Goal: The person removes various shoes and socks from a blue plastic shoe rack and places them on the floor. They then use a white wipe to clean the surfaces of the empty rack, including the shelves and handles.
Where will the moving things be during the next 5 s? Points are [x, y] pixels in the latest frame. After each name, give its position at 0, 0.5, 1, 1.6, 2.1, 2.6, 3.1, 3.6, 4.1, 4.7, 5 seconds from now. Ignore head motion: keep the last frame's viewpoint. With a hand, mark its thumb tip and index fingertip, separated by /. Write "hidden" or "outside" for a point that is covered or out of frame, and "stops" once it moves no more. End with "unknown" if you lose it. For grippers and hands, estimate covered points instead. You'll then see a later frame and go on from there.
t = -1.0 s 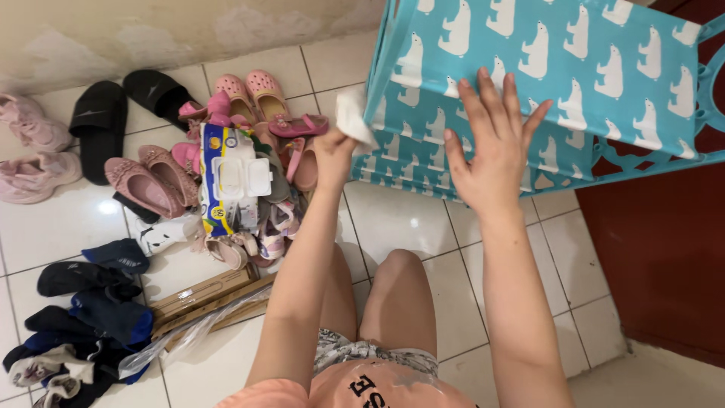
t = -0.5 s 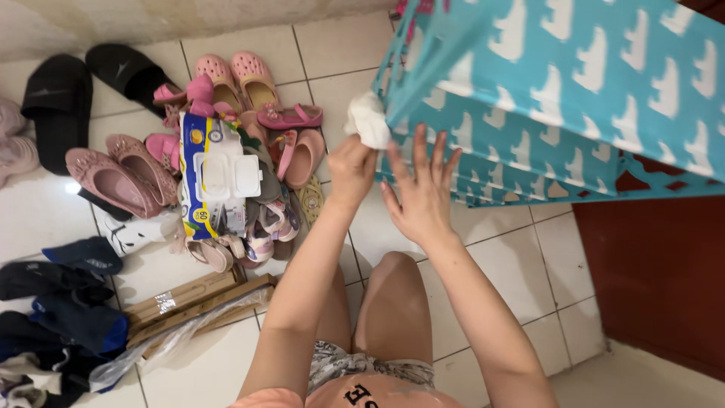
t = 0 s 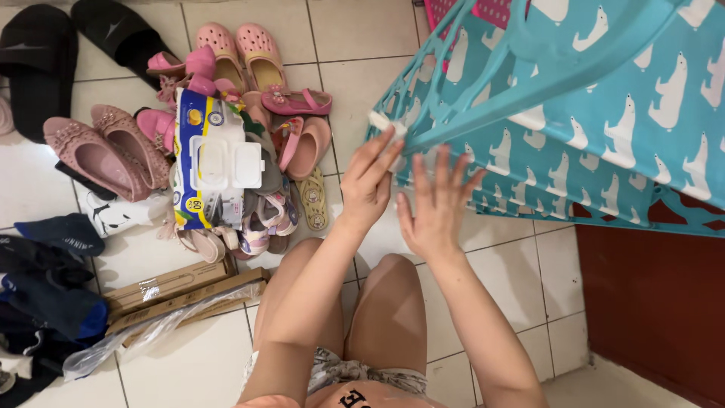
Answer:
blue plastic shoe rack with polar bear shelves: [549, 113] [545, 117] [518, 119] [521, 124] [592, 167] outside outside outside outside outside outside
white wipe: [385, 125] [376, 141] [388, 142] [373, 168] [504, 186] outside outside outside outside [570, 78] [544, 142]
left hand: [388, 163]/[400, 139] [378, 174]/[379, 146] [392, 180]/[398, 151] [375, 181]/[376, 167] [485, 257]/[512, 231] outside [703, 131]/outside [697, 177]/outside [687, 301]/outside [619, 149]/[607, 81] [541, 187]/[564, 155]
right hand: [400, 189]/[423, 149] [413, 187]/[441, 142] [420, 189]/[448, 150] [436, 199]/[456, 166] [479, 260]/[502, 228] [531, 263]/[548, 248] [579, 282]/[582, 268] [581, 262]/[587, 249] [595, 264]/[617, 235] [570, 251]/[578, 237] [575, 252]/[584, 236]

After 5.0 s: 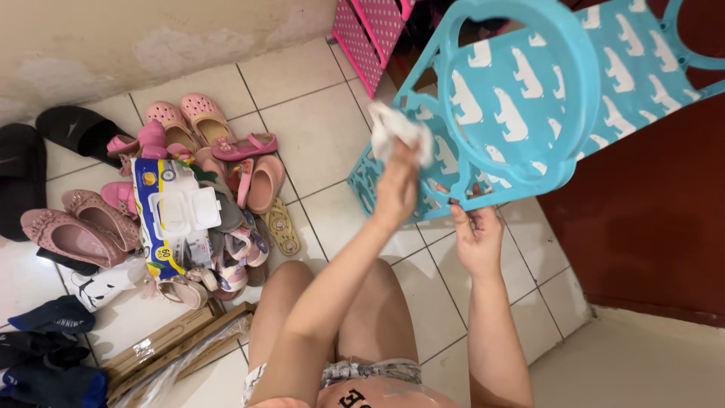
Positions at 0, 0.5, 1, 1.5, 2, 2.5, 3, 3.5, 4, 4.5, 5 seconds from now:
blue plastic shoe rack with polar bear shelves: [521, 108] [507, 118] [501, 119] [497, 121] [495, 119] [493, 123] [472, 125] [454, 126] [450, 134] [451, 140] [463, 155]
white wipe: [399, 134] [395, 147] [377, 132] [414, 179] [410, 206] [396, 139] [370, 125] [376, 183] [394, 210] [377, 203] [386, 139]
left hand: [413, 166]/[413, 139] [423, 179]/[408, 145] [390, 149]/[376, 124] [435, 214]/[424, 182] [417, 231]/[420, 208] [413, 172]/[395, 143] [384, 153]/[375, 134] [388, 202]/[379, 185] [403, 230]/[403, 213] [390, 213]/[382, 198] [377, 148]/[383, 126]
right hand: [454, 206]/[459, 193] [453, 206]/[455, 194] [449, 203]/[453, 188] [449, 203]/[460, 175] [462, 204]/[464, 177] [413, 238]/[461, 207] [423, 205]/[432, 184] [419, 199]/[425, 176] [424, 197]/[429, 177] [433, 201]/[438, 183] [450, 217]/[460, 202]

